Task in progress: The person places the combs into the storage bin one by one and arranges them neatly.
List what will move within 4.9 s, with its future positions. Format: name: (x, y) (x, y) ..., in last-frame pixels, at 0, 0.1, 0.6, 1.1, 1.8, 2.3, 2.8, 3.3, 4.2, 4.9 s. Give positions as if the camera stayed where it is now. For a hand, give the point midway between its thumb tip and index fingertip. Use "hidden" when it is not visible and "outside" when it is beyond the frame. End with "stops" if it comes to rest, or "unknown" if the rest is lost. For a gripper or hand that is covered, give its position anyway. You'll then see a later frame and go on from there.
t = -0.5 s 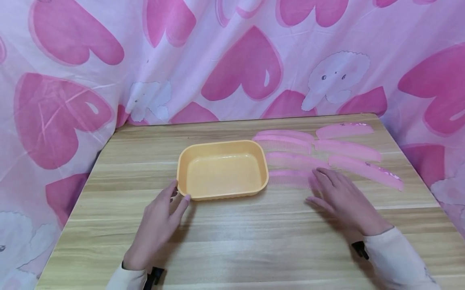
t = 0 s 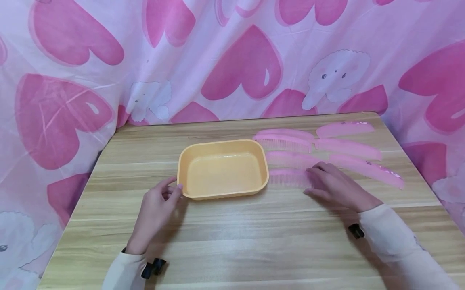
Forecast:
pink plastic comb: (298, 178) (298, 178) (299, 178) (300, 177) (301, 176) (304, 165) (288, 152) (258, 146) (229, 156) (226, 170)
right hand: (309, 183) (309, 183) (309, 183) (311, 183) (314, 184) (321, 171) (302, 156) (273, 149) (243, 156) (239, 171)

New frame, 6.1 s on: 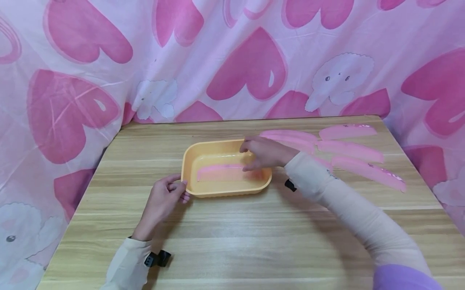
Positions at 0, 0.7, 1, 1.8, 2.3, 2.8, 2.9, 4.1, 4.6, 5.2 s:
pink plastic comb: (302, 161) (302, 161) (302, 161) (300, 161) (300, 161) (301, 161) (301, 161) (296, 147) (297, 142) (263, 143)
right hand: (244, 162) (284, 148) (297, 154) (306, 162) (307, 164) (310, 166) (311, 166) (310, 152) (308, 146) (276, 145)

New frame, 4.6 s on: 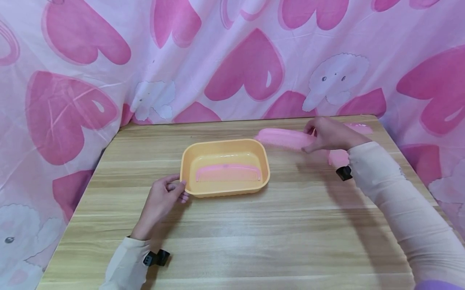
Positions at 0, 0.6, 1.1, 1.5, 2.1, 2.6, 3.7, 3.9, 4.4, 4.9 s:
pink plastic comb: (294, 141) (261, 142) (236, 150) (226, 164) (228, 172) stops
right hand: (305, 145) (273, 145) (249, 152) (240, 164) (239, 174) (239, 175) (239, 164) (248, 155) (284, 143) (323, 143)

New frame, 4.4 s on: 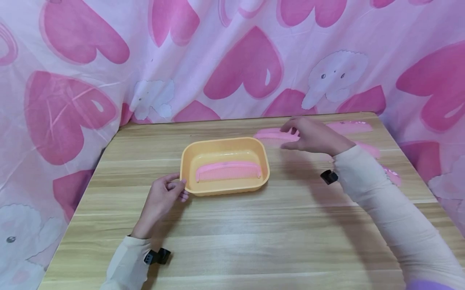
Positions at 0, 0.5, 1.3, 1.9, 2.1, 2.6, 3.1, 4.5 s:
pink comb with flower print: (391, 176) (391, 176) (391, 176) (364, 168) (364, 168) (365, 170) (364, 171) (315, 146)
right hand: (283, 141) (322, 141) (357, 158) (359, 166) (359, 166) (361, 169) (363, 171) (317, 150)

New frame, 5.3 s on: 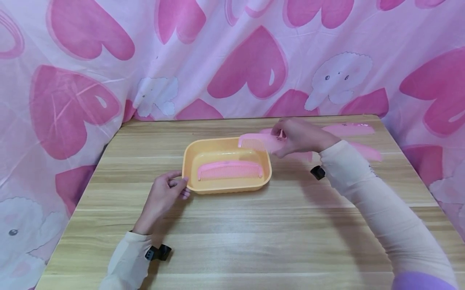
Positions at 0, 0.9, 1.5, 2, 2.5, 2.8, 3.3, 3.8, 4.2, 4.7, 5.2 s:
pink comb with flower print: (275, 146) (237, 159) (232, 167) stops
right hand: (275, 147) (239, 162) (232, 170) (233, 173) (233, 173) (233, 161) (258, 140) (284, 140) (289, 142) stops

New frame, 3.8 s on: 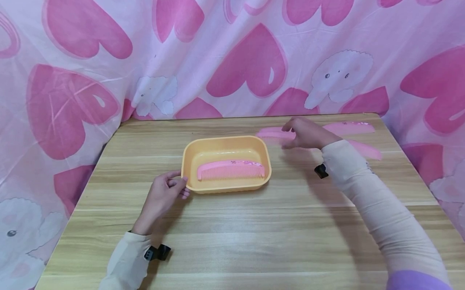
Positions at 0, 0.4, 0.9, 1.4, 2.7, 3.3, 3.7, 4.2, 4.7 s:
pink plastic comb: (281, 139) (281, 139) (286, 138) (286, 138) (289, 131) (263, 131) (238, 144) (225, 156) (228, 166)
right hand: (284, 139) (289, 141) (292, 141) (292, 142) (298, 136) (275, 135) (251, 146) (239, 158) (238, 169)

